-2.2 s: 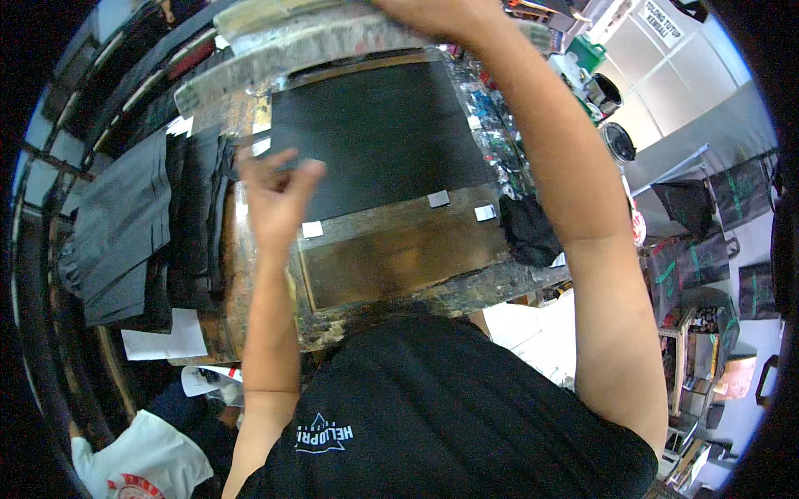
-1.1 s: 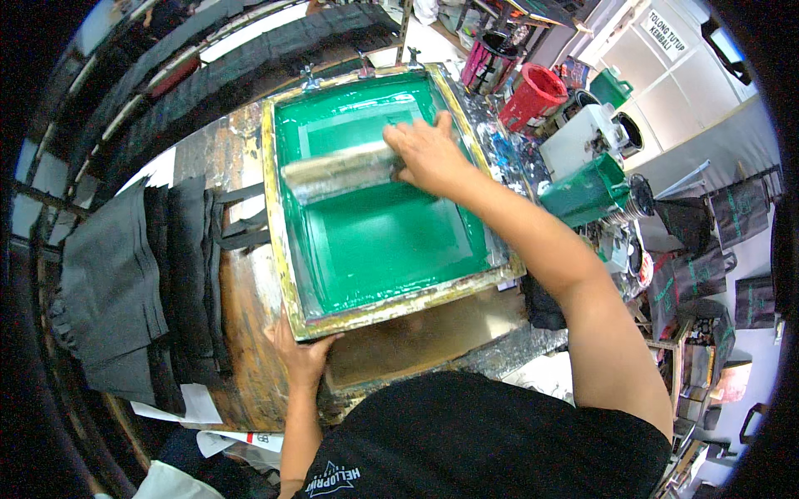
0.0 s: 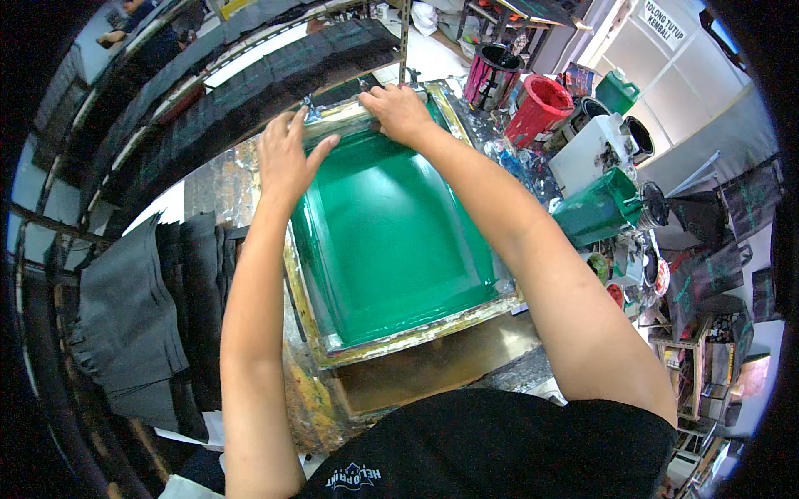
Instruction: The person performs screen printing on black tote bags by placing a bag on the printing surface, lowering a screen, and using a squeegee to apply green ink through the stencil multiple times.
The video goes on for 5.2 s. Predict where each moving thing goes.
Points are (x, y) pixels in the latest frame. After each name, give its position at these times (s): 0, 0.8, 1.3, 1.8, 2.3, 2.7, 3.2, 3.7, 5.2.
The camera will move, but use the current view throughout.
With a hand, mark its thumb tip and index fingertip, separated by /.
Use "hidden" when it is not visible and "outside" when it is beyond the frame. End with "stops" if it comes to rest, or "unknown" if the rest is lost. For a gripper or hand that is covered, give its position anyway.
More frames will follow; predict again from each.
screen printing frame with green mesh: (390, 225) (390, 225) (390, 225) (392, 228) (396, 225) (378, 162) (358, 104) (346, 105) (353, 102)
wooden squeegee: (343, 121) (385, 233) (402, 309) (416, 327) (404, 313) (338, 152) (317, 42) (304, 48) (305, 40)
black tote bag: (402, 244) (402, 244) (402, 244) (402, 244) (402, 244) (402, 244) (396, 219) (287, 314) outside
left hand: (333, 137)/(304, 114) (375, 246)/(338, 245) (400, 323)/(363, 309) (347, 359)/(309, 335) (312, 346)/(258, 322) (289, 287)/(228, 264) (321, 311)/(291, 283) (128, 325)/(117, 298) (151, 360)/(147, 364)
right hand: (377, 112)/(366, 102) (422, 223)/(411, 208) (449, 297)/(441, 287) (445, 333)/(432, 320) (441, 315)/(432, 278) (340, 125)/(417, 70) (297, 9)/outside (312, 12)/outside (346, 33)/outside

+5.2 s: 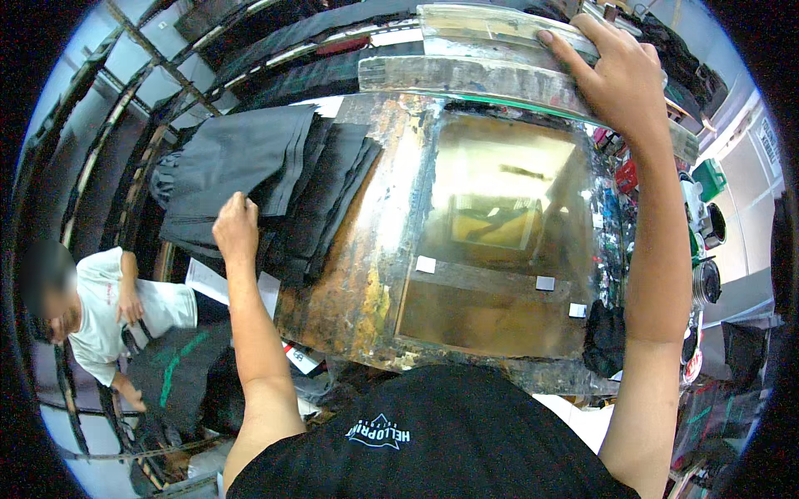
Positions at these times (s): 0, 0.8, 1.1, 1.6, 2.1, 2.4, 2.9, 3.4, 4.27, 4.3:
screen printing frame with green mesh: (524, 90) (528, 103) (535, 99) (531, 101) (523, 168) (508, 190) (508, 198) (503, 209) (514, 187) (514, 187)
wooden squeegee: (524, 35) (529, 57) (522, 46) (517, 50) (525, 163) (501, 220) (496, 245) (501, 140) (503, 232) (504, 234)
black tote bag: (240, 162) (500, 213) (513, 195) (521, 206) (515, 251) hidden hidden hidden hidden hidden
left hand: (249, 201)/(242, 203) (505, 315)/(507, 263) (520, 292)/(519, 239) (533, 310)/(529, 251) (426, 200)/(403, 163) (436, 276)/(404, 234) (429, 288)/(392, 242) (430, 298)/(390, 249) (429, 273)/(387, 235) (428, 268)/(385, 232)
right hand: (550, 42)/(576, 22) (534, 36)/(572, 52) (545, 22)/(569, 31) (550, 25)/(570, 39) (540, 170)/(569, 144) (538, 239)/(537, 203) (531, 268)/(534, 232) (530, 157)/(526, 125) (538, 247)/(543, 213) (537, 252)/(545, 219)

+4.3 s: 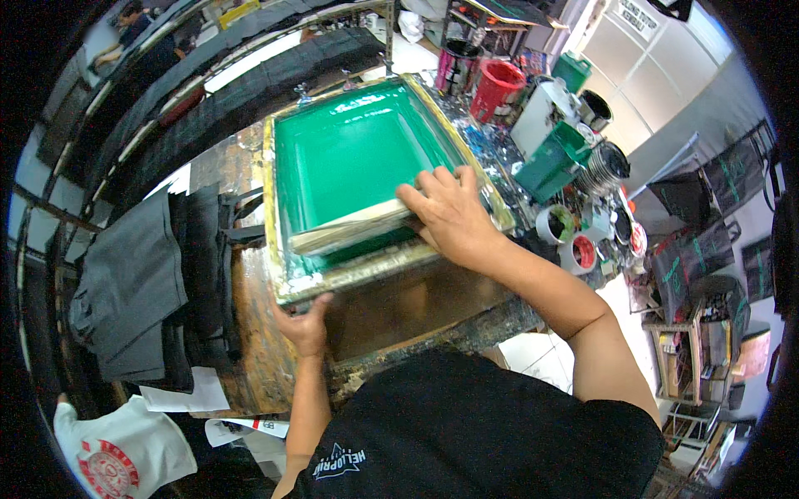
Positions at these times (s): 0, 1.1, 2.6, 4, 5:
screen printing frame with green mesh: (372, 172) (348, 89) (370, 188) (370, 188) (343, 123)
wooden squeegee: (372, 226) (318, 50) (336, 112) (388, 265) (307, 89)
left hand: (324, 292)/(271, 278) (427, 271)/(390, 213) (331, 121)/(304, 116) (347, 303)/(298, 277) (293, 237)/(245, 218)
right hand: (413, 225)/(404, 192) (317, 32)/(376, 27) (362, 105)/(354, 96) (418, 273)/(410, 249) (310, 67)/(375, 56)

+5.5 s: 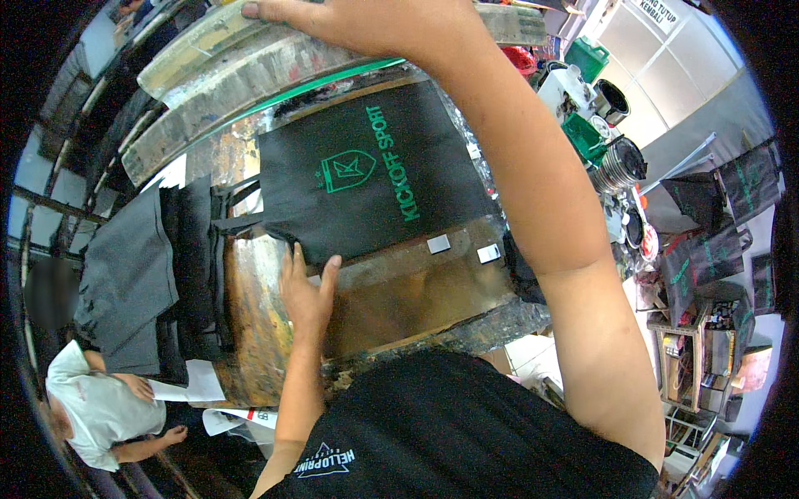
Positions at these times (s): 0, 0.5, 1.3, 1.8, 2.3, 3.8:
screen printing frame with green mesh: (318, 69) (312, 76) (319, 68) (310, 76) (336, 63) (299, 76)
wooden squeegee: (268, 25) (265, 27) (285, 12) (274, 31) (273, 32) (254, 27)
black tote bag: (368, 171) (233, 253) (130, 424) (130, 424) hidden hidden
black tote bag: (127, 268) (127, 268) (127, 268) (127, 287) (114, 264) (370, 179)
left hand: (335, 261)/(292, 244) (131, 302)/(109, 273) (163, 342)/(148, 337) (178, 296)/(161, 293) (121, 294)/(114, 277) (465, 281)/(442, 220)
right hand: (256, 5)/outside (259, 2)/outside (308, 3)/outside (270, 14)/(366, 11) (262, 25)/outside outside/(337, 4)

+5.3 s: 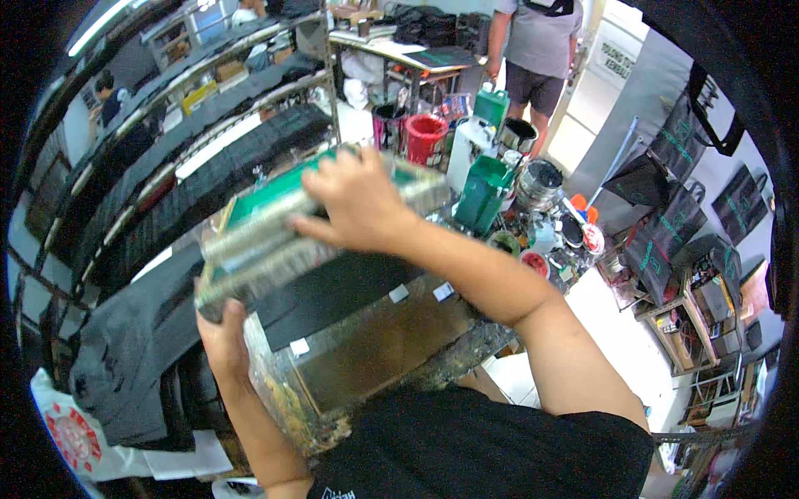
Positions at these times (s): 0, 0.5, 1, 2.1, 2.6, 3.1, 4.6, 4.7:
screen printing frame with green mesh: (312, 218) (328, 248) (335, 257) (326, 250) (326, 250) (326, 250) (294, 194) (293, 192)
wooden squeegee: (287, 218) (328, 281) (318, 258) (286, 184) (294, 200) (326, 275) (257, 174) (256, 172)
left hand: (235, 299)/(213, 280) (318, 362)/(266, 348) (325, 374)/(271, 356) (283, 272)/(247, 243) (288, 210)/(267, 213) (323, 287)/(298, 290) (288, 321)/(245, 305) (306, 331)/(267, 314)
right hand: (295, 226)/(317, 187) (370, 282)/(353, 252) (353, 254)/(337, 229) (311, 182)/(298, 167) (318, 189)/(307, 182) (358, 261)/(350, 254) (260, 171)/(308, 150) (255, 155)/(303, 141)

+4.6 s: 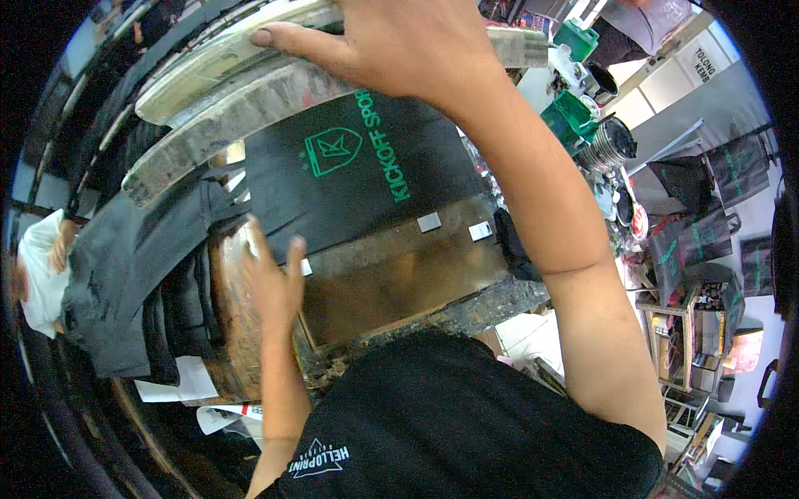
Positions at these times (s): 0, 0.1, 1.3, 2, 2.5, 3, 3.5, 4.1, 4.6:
screen printing frame with green mesh: (318, 85) (316, 82) (276, 58) (294, 51) (293, 49) (290, 50) (301, 47) (283, 67) (296, 71)
wooden squeegee: (262, 52) (261, 50) (239, 10) (254, 2) (246, 3) (246, 7) (244, 8) (256, 24) (267, 39)
black tote bag: (144, 249) (144, 249) (144, 249) (148, 233) (238, 199) (351, 156) (354, 162) (344, 166) (347, 166)
left hand: (290, 240)/(239, 219) (310, 252)/(266, 228) (95, 401)/(80, 405) (228, 226)/(220, 197) (315, 219)/(312, 195) (454, 236)/(425, 185) (427, 192)/(401, 145) (434, 202)/(401, 150) (418, 251)/(384, 200)
right hand: (266, 46)/(350, 24) (261, 22)/(345, 11) outside outside outside outside outside outside (276, 12)/outside

